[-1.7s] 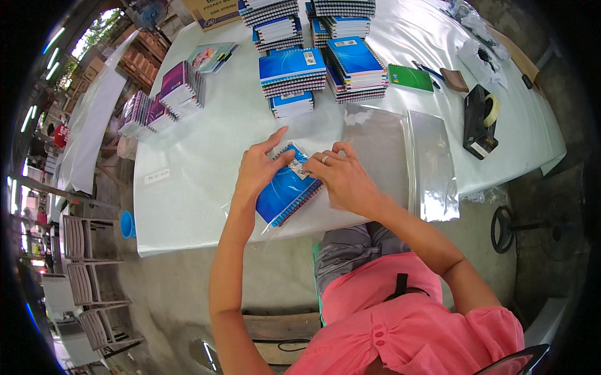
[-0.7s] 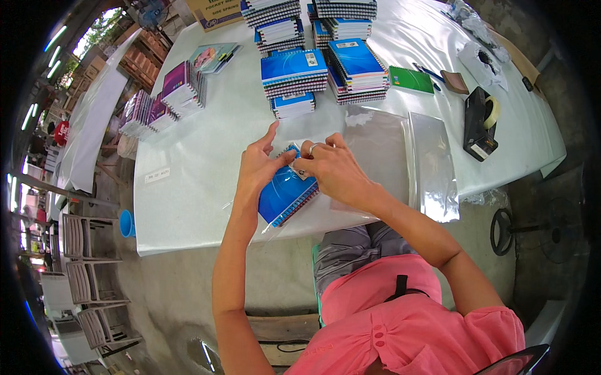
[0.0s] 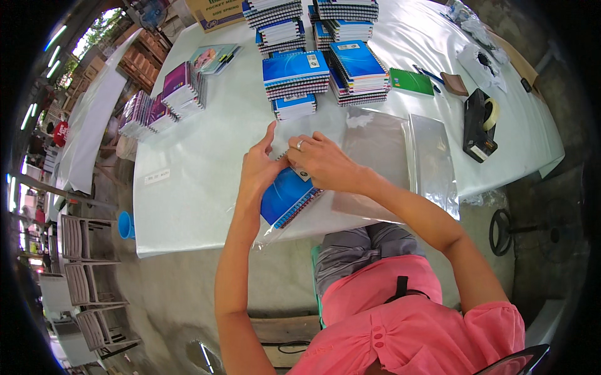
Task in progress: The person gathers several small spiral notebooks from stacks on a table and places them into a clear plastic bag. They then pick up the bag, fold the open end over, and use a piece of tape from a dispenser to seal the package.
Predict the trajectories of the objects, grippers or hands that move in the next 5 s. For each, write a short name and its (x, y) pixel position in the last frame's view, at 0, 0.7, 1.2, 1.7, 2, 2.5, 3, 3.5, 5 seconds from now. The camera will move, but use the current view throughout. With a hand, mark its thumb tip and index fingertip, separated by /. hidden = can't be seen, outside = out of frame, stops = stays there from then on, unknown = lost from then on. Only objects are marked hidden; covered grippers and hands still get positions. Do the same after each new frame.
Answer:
stack of small spiral notebooks: (289, 193) (294, 193) (293, 191) (293, 192) (293, 191) (276, 188) (276, 188) (264, 185) (272, 191)
clear plastic wrapping sheet: (288, 194) (292, 193) (294, 191) (294, 189) (297, 187) (284, 188) (274, 203) stops
blue spiral notebook: hidden hidden hidden hidden hidden (275, 185) (275, 185) (262, 181) (271, 160)
left hand: (293, 159)/(273, 123) (298, 160)/(275, 123) (299, 159)/(274, 122) (299, 161)/(277, 124) (299, 162)/(286, 126) (300, 224)/(272, 193) (220, 199)/(196, 168) (240, 222)/(215, 194) (259, 207)/(235, 175)
right hand: (303, 167)/(293, 162) (307, 165)/(305, 161) (312, 167)/(313, 163) (346, 149)/(346, 147) (365, 124)/(358, 116) (310, 152)/(282, 138) (326, 157)/(307, 137) (279, 175)/(286, 151) (286, 153)/(289, 139)

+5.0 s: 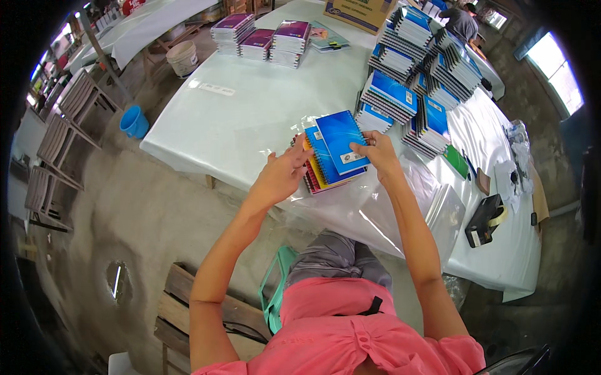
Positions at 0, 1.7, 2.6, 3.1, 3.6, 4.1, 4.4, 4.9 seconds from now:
stack of small spiral notebooks: (329, 164) (327, 164) (323, 161) (319, 161) (328, 155) (322, 149) (322, 147) (319, 152)
blue spiral notebook: (343, 142) (213, 156) (317, 152) (316, 154) (330, 161) (329, 163) (327, 162) (322, 169)
blue spiral notebook: (322, 157) (299, 140) (331, 154) (334, 159) hidden hidden hidden hidden
left hand: (302, 171)/(301, 133) (195, 169)/(176, 133) (300, 168)/(287, 124) (307, 169)/(287, 138) (317, 180)/(283, 122) (331, 176)/(284, 118) (328, 173)/(283, 119) (307, 181)/(289, 136)
right hand: (350, 145)/(355, 138) (313, 133)/(306, 123) (343, 150)/(349, 156) (325, 131)/(326, 147) (332, 161)/(334, 134) (320, 181)/(331, 128) stops

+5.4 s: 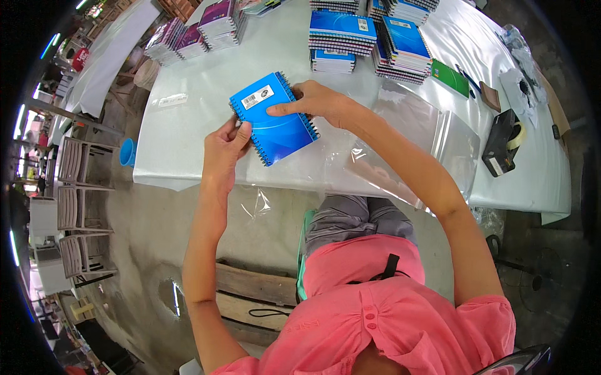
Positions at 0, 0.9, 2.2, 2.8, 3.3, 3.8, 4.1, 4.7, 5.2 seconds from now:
stack of small spiral notebooks: (273, 119) (286, 133) (292, 143) (286, 132) (283, 131) stops
clear plastic wrapping sheet: (289, 150) (289, 150) (311, 139) (284, 132) (267, 137) (265, 140) (253, 149) (268, 138) (266, 133)
blue spiral notebook: (273, 119) (285, 131) hidden hidden hidden hidden hidden hidden hidden
left hand: (253, 124)/(244, 117) (267, 137)/(253, 125) (328, 91)/(367, 97) (270, 115)/(248, 91) (285, 130)/(244, 117) (276, 134)/(241, 120) (208, 193)/(194, 201) (298, 183)/(282, 161) (218, 107)/(245, 80)
right hand: (272, 118)/(283, 103) (279, 128)/(299, 119) (351, 128)/(360, 122) (304, 163)/(298, 149) (315, 158)/(306, 152) (300, 142)/(294, 139) (304, 144)/(300, 138) (266, 173)/(277, 143) (281, 161)/(291, 163)

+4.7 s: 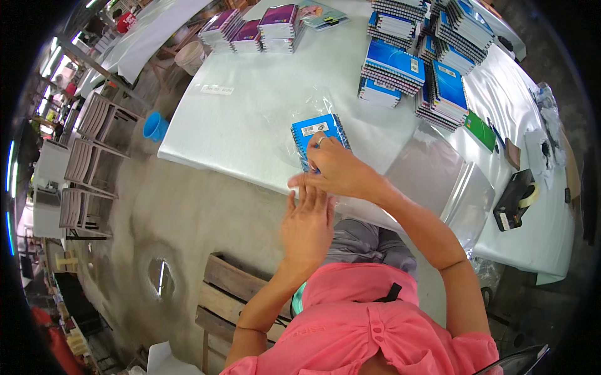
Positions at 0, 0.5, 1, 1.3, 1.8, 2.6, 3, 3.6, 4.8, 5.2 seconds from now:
clear plastic wrapping sheet: (316, 154) (316, 151) (325, 153) (329, 155) (329, 154) (328, 155) (321, 157) hidden (322, 154) (326, 158)
left hand: (325, 200)/(315, 177) (265, 110)/(297, 92) (303, 142)/(326, 141) (311, 139)/(332, 135) (319, 138)/(339, 132) (322, 136)/(359, 107) (315, 133)/(367, 108) unknown
right hand: (298, 183)/(313, 159) (314, 176)/(322, 180) (329, 180)/(329, 181) (366, 161)/(340, 154) (370, 165)/(337, 164) (368, 163)/(338, 162) (457, 171)/(454, 159) (516, 208)/(514, 211) (398, 162)/(411, 160) (327, 151)/(340, 144)

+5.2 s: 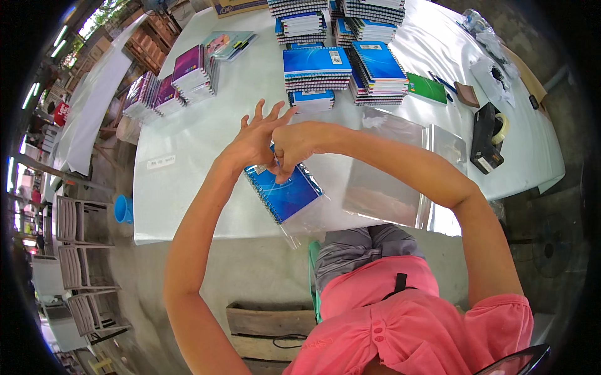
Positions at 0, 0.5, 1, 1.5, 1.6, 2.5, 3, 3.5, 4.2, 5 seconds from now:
left hand: (271, 173)/(297, 110) (269, 172)/(295, 113) (256, 183)/(243, 177) (283, 214)/(218, 162) (276, 218)/(245, 161) (262, 215)/(222, 180) (228, 211)/(211, 172) (274, 220)/(255, 190) (278, 216)/(254, 180) (269, 190)/(259, 169)
right hand: (282, 185)/(293, 171) (295, 186)/(302, 160) (284, 184)/(293, 161) (299, 201)/(290, 141) (300, 201)/(290, 143) (318, 194)/(290, 141) (327, 194)/(288, 125) (311, 223)/(283, 176) (303, 223)/(277, 184) (285, 186)/(285, 176)

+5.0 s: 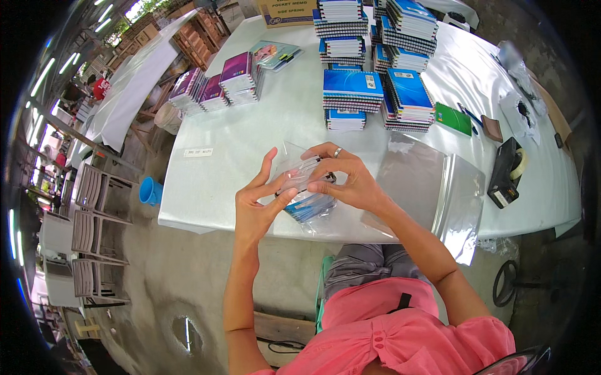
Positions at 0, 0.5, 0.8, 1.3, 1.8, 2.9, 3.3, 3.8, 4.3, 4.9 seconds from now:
left hand: (296, 191)/(290, 171) (297, 193)/(293, 171) (297, 192)/(292, 173) (299, 181)/(276, 143) (295, 176)/(305, 162) (294, 211)/(311, 174) (296, 212)/(316, 181) (305, 200)/(304, 157) (289, 195)/(292, 154) (295, 198)/(298, 157)
right hand: (311, 190)/(313, 182) (328, 165)/(320, 142) (315, 190)/(319, 176) (309, 179)/(315, 158) (313, 178)/(304, 166) (323, 206)/(332, 208) (317, 201)/(315, 215) (309, 202)/(310, 211) (514, 187)/(512, 192) (515, 188)/(513, 185)

